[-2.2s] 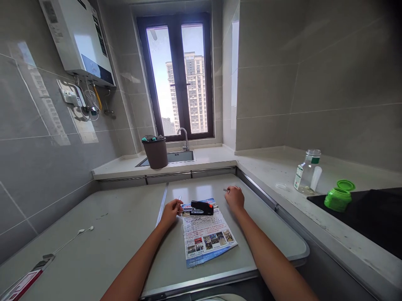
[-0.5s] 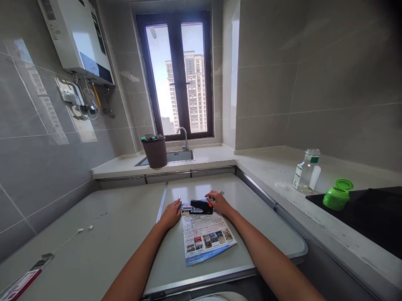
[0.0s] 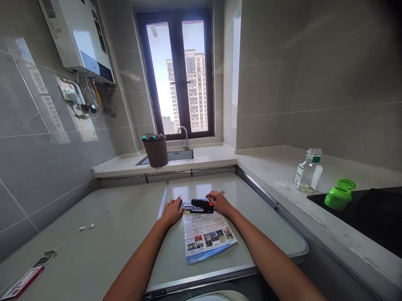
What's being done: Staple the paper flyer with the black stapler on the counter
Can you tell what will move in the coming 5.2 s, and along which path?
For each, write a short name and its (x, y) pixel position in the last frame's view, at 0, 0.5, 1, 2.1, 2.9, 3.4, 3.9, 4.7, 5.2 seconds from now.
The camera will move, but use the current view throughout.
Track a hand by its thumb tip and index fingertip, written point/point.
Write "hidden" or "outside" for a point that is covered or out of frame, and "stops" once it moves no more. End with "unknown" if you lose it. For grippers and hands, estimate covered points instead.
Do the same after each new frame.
left hand: (180, 208)/(183, 201) (177, 206)/(181, 200) (174, 206)/(177, 207) (183, 203)/(187, 203) (187, 213)/(190, 210) (188, 213)/(191, 211) (188, 213)/(191, 211) (189, 213)/(192, 212) (187, 207)/(189, 207)
right hand: (208, 197)/(204, 199) (206, 196)/(204, 200) (202, 208)/(200, 203) (202, 211)/(204, 208) (201, 214)/(204, 211) (202, 215)/(205, 211) (202, 215)/(205, 211) (202, 210)/(202, 207) (204, 201)/(206, 200)

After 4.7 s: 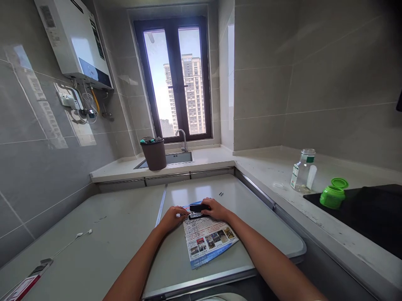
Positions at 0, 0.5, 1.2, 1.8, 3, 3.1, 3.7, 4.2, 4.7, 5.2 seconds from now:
black stapler: (200, 210) (203, 203) (199, 210) (196, 215) (215, 195) (214, 197) (205, 203) (206, 208) stops
printed paper flyer: (207, 232) (207, 232) (207, 232) (207, 232) (200, 224) (194, 219) (194, 223) (194, 227) stops
left hand: (188, 216)/(191, 215) (186, 210)/(188, 210) (188, 217)/(187, 215) (190, 221)/(189, 219) (179, 213)/(184, 208) (175, 209)/(180, 204) (176, 210)/(181, 204) (176, 212)/(182, 206) stops
right hand: (201, 213)/(202, 210) (203, 203)/(205, 203) (200, 211)/(201, 209) (196, 218)/(195, 212) (214, 195)/(215, 192) (214, 197)/(215, 195) (204, 208)/(200, 201) (204, 214)/(198, 207) (201, 217)/(197, 210) (194, 214)/(198, 212)

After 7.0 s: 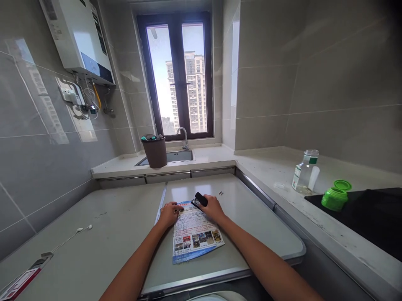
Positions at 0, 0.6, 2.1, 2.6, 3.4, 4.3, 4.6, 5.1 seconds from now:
black stapler: (200, 201) (210, 206) (228, 205) (228, 205) (228, 205) (219, 208) (204, 209) (182, 213)
printed paper flyer: (195, 230) (213, 227) (228, 224) (228, 224) (228, 224) (221, 229) (201, 228) (179, 237)
left hand: (178, 211)/(183, 208) (182, 211)/(184, 209) (170, 208)/(168, 204) stops
right hand: (200, 205)/(202, 203) (211, 213)/(206, 205) (230, 195)/(232, 199) (231, 196)/(232, 198) (230, 196)/(232, 199) (218, 199)/(213, 196) (208, 200)/(203, 196) (184, 204)/(179, 199)

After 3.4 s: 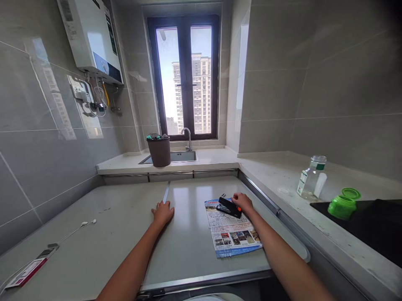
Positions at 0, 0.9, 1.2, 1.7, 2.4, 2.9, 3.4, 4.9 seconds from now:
black stapler: (230, 207) (221, 210) (205, 210) (184, 213) (184, 215) (206, 212) (211, 209) (203, 210)
printed paper flyer: (230, 227) (222, 231) (202, 229) (180, 237) (184, 241) (208, 233) (213, 229) (214, 231)
left hand: (172, 208)/(170, 204) (172, 208)/(170, 204) (171, 203)/(171, 204) (170, 205)/(170, 203) (169, 205)/(170, 203) (174, 205)/(176, 203) (192, 221)/(195, 211) (193, 219)/(193, 216)
right hand: (233, 198)/(234, 201) (220, 201)/(215, 197) (210, 202)/(205, 197) (186, 204)/(182, 199) (191, 205)/(190, 196) (212, 204)/(210, 197) (211, 194)/(211, 200) (208, 205)/(214, 208)

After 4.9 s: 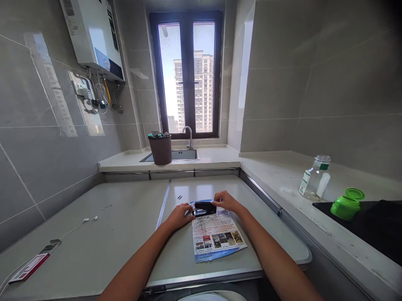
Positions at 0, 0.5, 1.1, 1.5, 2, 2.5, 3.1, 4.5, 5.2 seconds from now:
pair of small staple strips: (180, 197) (180, 197) (180, 197) (180, 197) (180, 197) (180, 197) (180, 197) (221, 186) hidden
left hand: (194, 217)/(194, 214) (194, 217)/(194, 214) (194, 217)/(194, 213) (193, 213)/(193, 213) (190, 204)/(190, 203) (189, 204)/(188, 205) (192, 207)/(195, 202) (182, 203)/(183, 198) (178, 205)/(179, 207)
right hand: (209, 203)/(216, 207) (212, 205)/(219, 209) (210, 204)/(217, 207) (204, 214)/(203, 207) (204, 204)/(198, 204) (208, 201)/(202, 200) (208, 205)/(206, 198) (222, 187)/(220, 188) (229, 194)/(225, 190)

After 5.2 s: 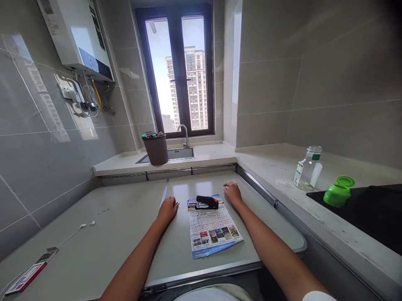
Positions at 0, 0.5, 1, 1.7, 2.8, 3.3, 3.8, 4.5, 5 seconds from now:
black stapler: (207, 202) (207, 202) (203, 205) (202, 206) (202, 206) (205, 203) (199, 209) (227, 191) (218, 199)
left hand: (176, 204)/(177, 206) (177, 203)/(179, 205) (185, 201)/(185, 202) (189, 209)/(193, 207) (190, 210)/(193, 209) (188, 211)/(190, 211) (192, 213)/(193, 204) (187, 212)/(188, 203) (187, 212)/(188, 203)
right hand: (227, 189)/(222, 186) (208, 190)/(206, 190) (202, 209)/(196, 199) (202, 210)/(195, 201) (202, 210)/(195, 200) (204, 207)/(199, 199) (196, 215)/(192, 206) (226, 194)/(223, 186) (214, 203)/(210, 199)

